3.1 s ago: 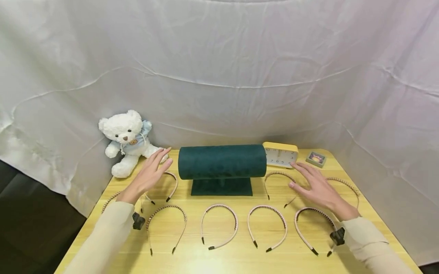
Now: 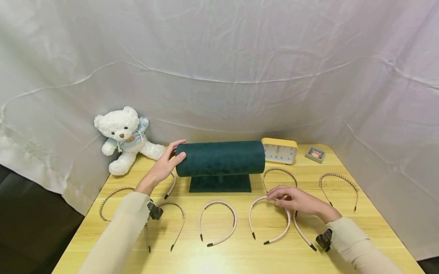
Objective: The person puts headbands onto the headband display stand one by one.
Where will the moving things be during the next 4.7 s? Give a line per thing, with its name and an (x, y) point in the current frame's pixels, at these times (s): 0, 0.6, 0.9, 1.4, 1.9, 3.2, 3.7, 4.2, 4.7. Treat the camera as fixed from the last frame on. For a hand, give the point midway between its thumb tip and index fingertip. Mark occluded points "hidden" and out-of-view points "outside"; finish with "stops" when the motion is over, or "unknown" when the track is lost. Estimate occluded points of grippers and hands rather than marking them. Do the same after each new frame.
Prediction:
pink braided headband: (270, 198) (276, 196) (279, 196) (286, 187) (289, 169) (270, 149) (266, 151) (265, 151) (262, 152)
right hand: (273, 200) (278, 198) (282, 198) (289, 189) (292, 173) (269, 146) (264, 145) (264, 147) (262, 148)

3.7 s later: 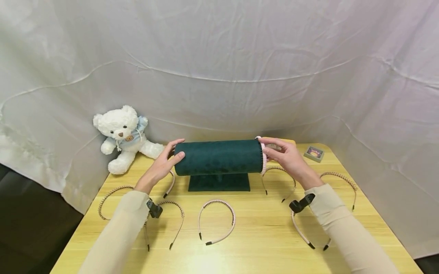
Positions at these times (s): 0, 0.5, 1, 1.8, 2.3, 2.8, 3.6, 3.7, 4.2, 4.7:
pink braided headband: (264, 150) (263, 150) (260, 151) (250, 151) (247, 151) (244, 152) (235, 152) (235, 152) (230, 153) (226, 153)
right hand: (263, 145) (262, 146) (260, 147) (250, 147) (247, 147) (245, 149) (237, 149) (236, 149) (230, 149) (227, 149)

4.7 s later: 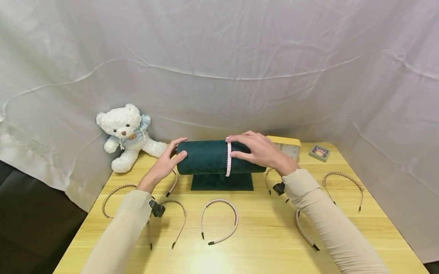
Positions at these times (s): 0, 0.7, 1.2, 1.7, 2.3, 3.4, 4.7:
pink braided headband: (304, 234) (304, 234) (304, 234) (304, 234) (304, 234) (315, 203) (312, 201)
right hand: (230, 149) (229, 148) (254, 140) (287, 148) (308, 180) (311, 205) (310, 204)

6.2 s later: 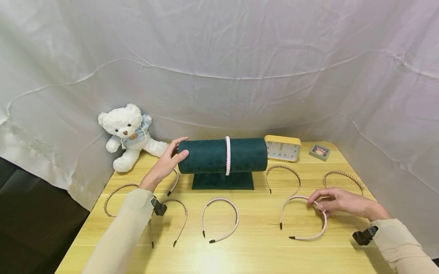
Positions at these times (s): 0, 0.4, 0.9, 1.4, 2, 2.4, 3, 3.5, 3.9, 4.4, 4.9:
pink braided headband: (315, 202) (315, 203) (313, 198) (305, 180) (302, 159) (300, 152) (280, 147) (269, 148) (266, 148) (266, 149) (259, 150)
right hand: (315, 204) (316, 206) (312, 199) (308, 184) (304, 162) (299, 150) (279, 141) (267, 143) (265, 142) (267, 146) (259, 147)

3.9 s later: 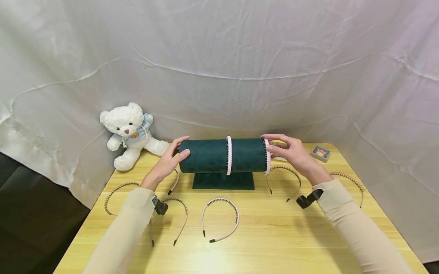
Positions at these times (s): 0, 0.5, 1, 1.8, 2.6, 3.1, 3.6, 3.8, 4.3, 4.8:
pink braided headband: (268, 148) (268, 149) (260, 150) (257, 150) (246, 151) (242, 150) (240, 150) stops
right hand: (267, 142) (268, 146) (261, 147) (258, 149) (248, 149) (243, 149) (240, 149) (240, 148) (241, 148) (258, 142)

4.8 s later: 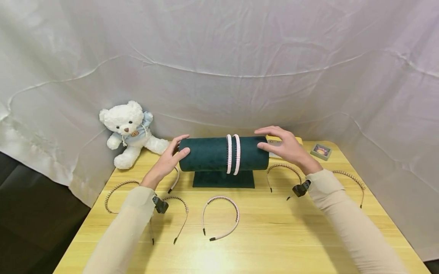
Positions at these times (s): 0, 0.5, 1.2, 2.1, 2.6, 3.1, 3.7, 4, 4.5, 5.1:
beige braided headband: (283, 165) (283, 165) (283, 165) (285, 167) (286, 167) (287, 169) (292, 170) (295, 173) (297, 174) (299, 176)
right hand: (258, 140) (288, 145) (295, 165) (294, 173) (296, 172) (294, 173) (298, 172) (300, 172) (301, 174) (303, 177)

